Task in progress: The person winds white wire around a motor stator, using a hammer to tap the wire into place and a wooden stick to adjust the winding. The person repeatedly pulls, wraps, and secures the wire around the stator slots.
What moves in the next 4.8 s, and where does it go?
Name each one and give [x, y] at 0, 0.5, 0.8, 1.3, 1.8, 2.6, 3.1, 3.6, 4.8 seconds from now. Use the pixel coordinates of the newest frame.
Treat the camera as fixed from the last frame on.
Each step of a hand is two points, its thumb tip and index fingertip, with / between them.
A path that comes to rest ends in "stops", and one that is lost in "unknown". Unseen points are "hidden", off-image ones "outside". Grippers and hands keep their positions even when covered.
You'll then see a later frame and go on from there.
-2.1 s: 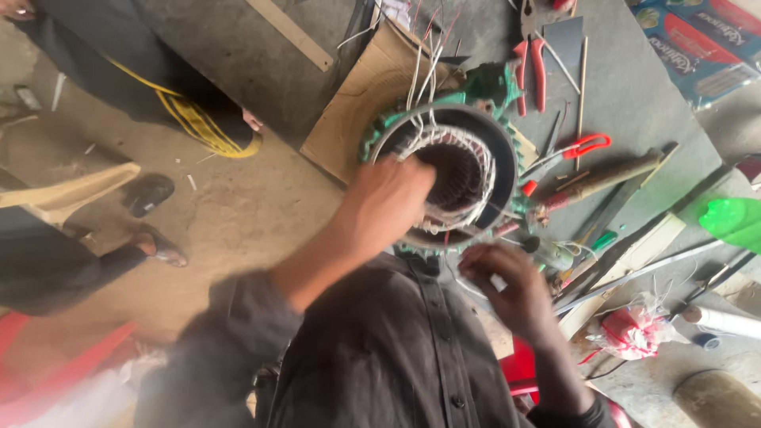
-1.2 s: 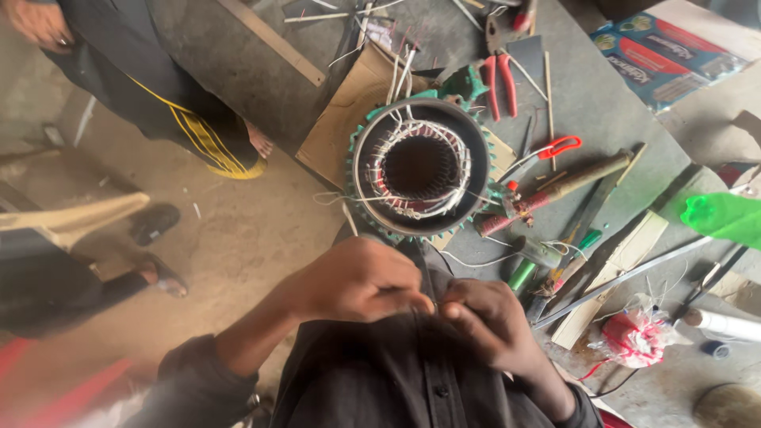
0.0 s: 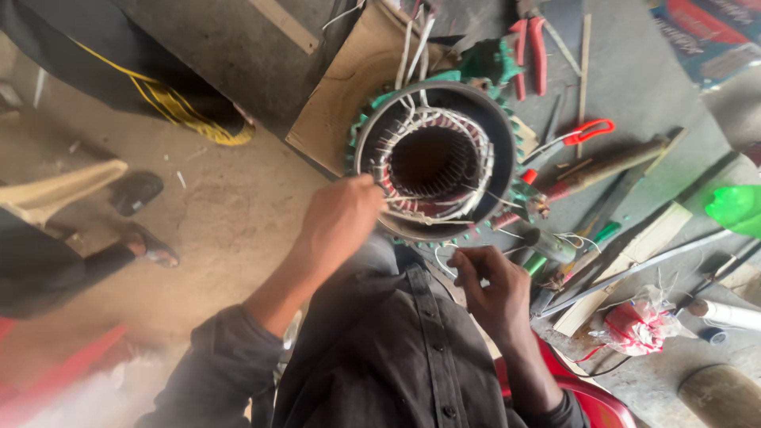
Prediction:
white binding cord: [428, 202] [451, 164] [443, 160] [440, 182] [433, 193] [412, 214] [421, 222] [436, 218] [422, 219]
thin wire lacing needle: [453, 244] [445, 244] [445, 227] [436, 231] [431, 238] [426, 236] [460, 181] hidden hidden
left hand: [384, 205]/[375, 208] [430, 165]/[416, 170] [428, 166]/[414, 171] [414, 174]/[415, 170] [408, 194]/[410, 195] [408, 225]/[403, 225] [429, 240]/[431, 245] [452, 269]/[439, 233] [409, 238]/[408, 237]
right hand: [462, 260]/[464, 257] [471, 258]/[474, 260] [455, 229]/[458, 238] [453, 230]/[456, 237] [452, 234]/[455, 237] [442, 249]/[444, 244] [472, 206]/[462, 189] [447, 188]/[434, 188] [483, 157]/[487, 148]

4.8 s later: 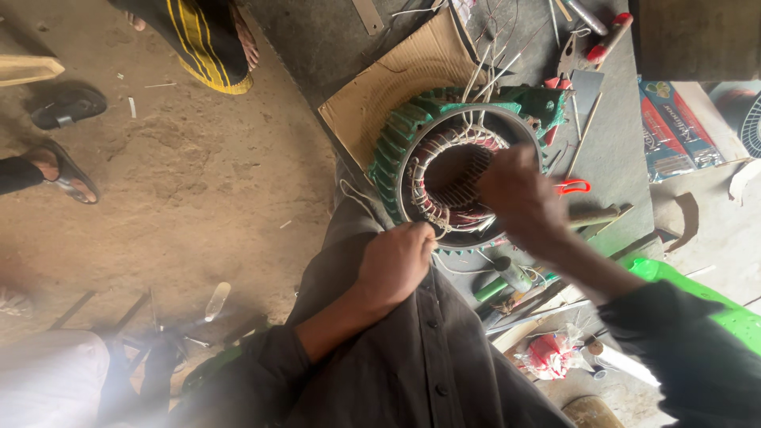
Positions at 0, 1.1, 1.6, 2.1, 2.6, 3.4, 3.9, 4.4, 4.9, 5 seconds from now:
green-handled mallet: [508, 277] [508, 277] [508, 277] [508, 277] [508, 277] [508, 277] [508, 277] [554, 293] [523, 249] [598, 334]
white binding cord: [442, 226] [505, 184] [481, 170] [448, 228] [453, 212] [489, 188] [505, 184] [494, 176] stops
left hand: [432, 241]/[430, 239] [457, 291]/[466, 286] [464, 256]/[458, 225] [445, 245]/[443, 207] [442, 234]/[445, 207] [446, 230]/[441, 213] [501, 188]/[469, 187] [473, 191]/[452, 171] [481, 176]/[458, 174] [479, 172]/[454, 172]
right hand: [503, 185]/[508, 178] [651, 36]/outside [526, 148]/[507, 141] [465, 201]/[467, 196] [470, 197]/[477, 205] [466, 194]/[461, 222] [532, 270]/[548, 266] [545, 304]/[530, 306] [499, 299]/[482, 303] [492, 291]/[481, 296]

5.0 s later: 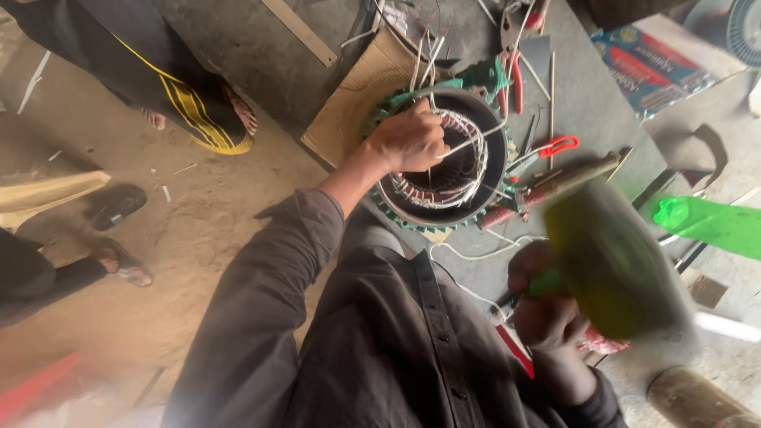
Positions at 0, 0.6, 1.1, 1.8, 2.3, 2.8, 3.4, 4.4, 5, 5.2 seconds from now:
green-handled mallet: [604, 264] [469, 201] [501, 275] [439, 223] [517, 129] [463, 171] [462, 178] [455, 176] [467, 197] [452, 210]
white binding cord: [464, 143] [463, 138] [462, 138] [459, 132] [469, 217] [449, 226] [458, 224] [445, 224] [452, 224] [448, 234]
left hand: [447, 149]/[426, 155] [443, 139]/[430, 151] [450, 133]/[434, 143] [448, 126]/[431, 137] [477, 280]/[450, 252] [466, 295]/[444, 255] [467, 296]/[444, 246] [461, 299]/[439, 251] [459, 294]/[440, 245] [460, 294]/[439, 243]
right hand: [489, 251]/[484, 262] [476, 239]/[475, 256] [456, 242]/[462, 256] [454, 249]/[459, 251] [499, 185]/[503, 191] [486, 188]/[487, 179] [493, 189]/[499, 194] [472, 195]/[470, 209] [478, 238]/[477, 240] [475, 242]/[472, 233]

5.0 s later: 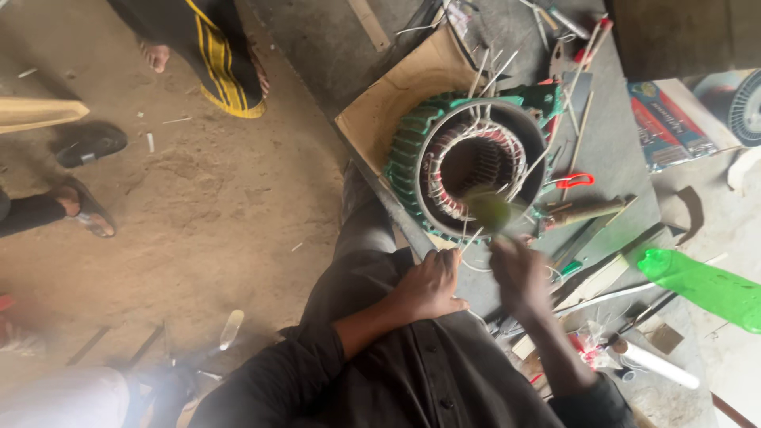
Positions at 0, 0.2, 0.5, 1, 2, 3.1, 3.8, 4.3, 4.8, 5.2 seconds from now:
green-handled mallet: [490, 214] [472, 224] [484, 210] [560, 126] [548, 255] stops
white binding cord: [472, 238] [466, 246] [473, 237] [482, 223] [476, 224] [452, 129] [485, 111] [490, 104] [443, 97] [383, 124]
left hand: [467, 309]/[456, 256] [467, 308]/[455, 254] [471, 307]/[459, 253] [473, 305]/[457, 257] [492, 313]/[480, 271] outside/[451, 27] [514, 17]/[501, 57] [510, 24]/[483, 76] [425, 78]/[413, 117] [374, 143]/[328, 109]
right hand: [500, 258]/[496, 259] [494, 260]/[492, 251] [497, 246]/[499, 231] [539, 168]/[527, 189] [495, 278]/[518, 247] [637, 331]/[629, 322] [493, 235]/[487, 233] [485, 245]/[483, 235] [480, 242]/[479, 233] [494, 234]/[490, 229]

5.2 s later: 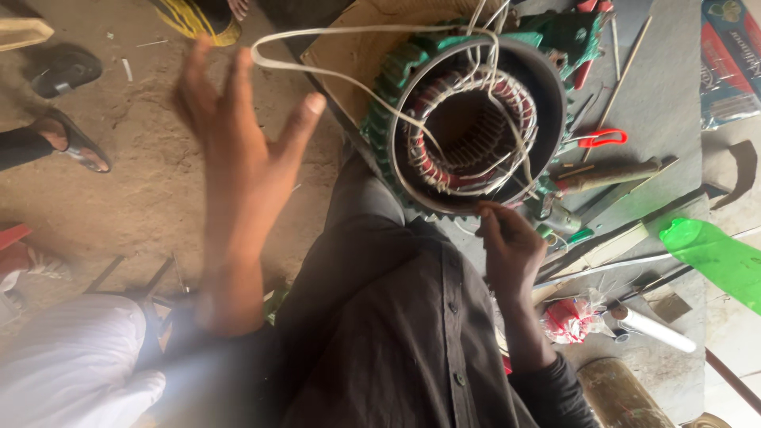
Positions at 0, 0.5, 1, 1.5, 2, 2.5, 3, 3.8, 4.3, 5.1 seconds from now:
white binding cord: [345, 74] [395, 110] [395, 110] [395, 110] [395, 110] [481, 146] [474, 159] [449, 152] [454, 131] [453, 121]
thin wire lacing needle: [473, 200] [474, 195] [462, 189] [468, 195] [463, 201] hidden hidden [486, 171] hidden hidden
left hand: [323, 106]/[258, 56] [386, 211]/[353, 172] [392, 221]/[365, 182] [423, 222]/[404, 191] [422, 162]/[477, 196] [398, 168]/[469, 193] [479, 228]/[454, 193] [466, 217]/[456, 202] [467, 202]/[460, 191] [477, 35]/outside
right hand: [486, 211]/[483, 203] [489, 203]/[487, 205] [481, 191]/[478, 194] [478, 205]/[479, 198] [476, 212]/[476, 201] [474, 221]/[477, 202] [457, 232]/[461, 207] [503, 171]/[493, 156] [459, 142]/[466, 142] [472, 148]/[465, 138]

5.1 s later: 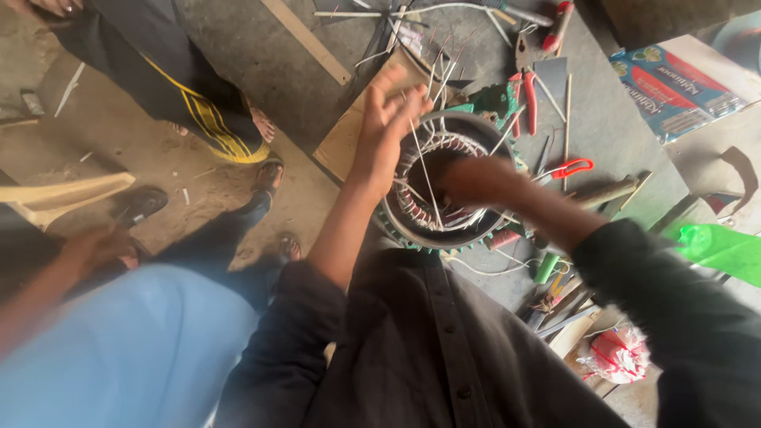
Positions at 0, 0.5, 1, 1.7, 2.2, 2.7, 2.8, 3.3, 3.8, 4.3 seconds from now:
white binding cord: [426, 172] [427, 157] [490, 153] [462, 212] [477, 150] [465, 168] [462, 174] [472, 154] [488, 146] [486, 188]
left hand: [416, 112]/[400, 79] [435, 71]/[429, 47] [458, 268]/[483, 257] [449, 234]/[440, 214] [442, 231]/[442, 218] [450, 233]/[438, 223] [450, 233]/[439, 221] [445, 212]/[428, 177] [434, 176]/[414, 139] [458, 201]/[451, 193]
right hand: [451, 192]/[446, 186] [460, 193]/[455, 199] unknown

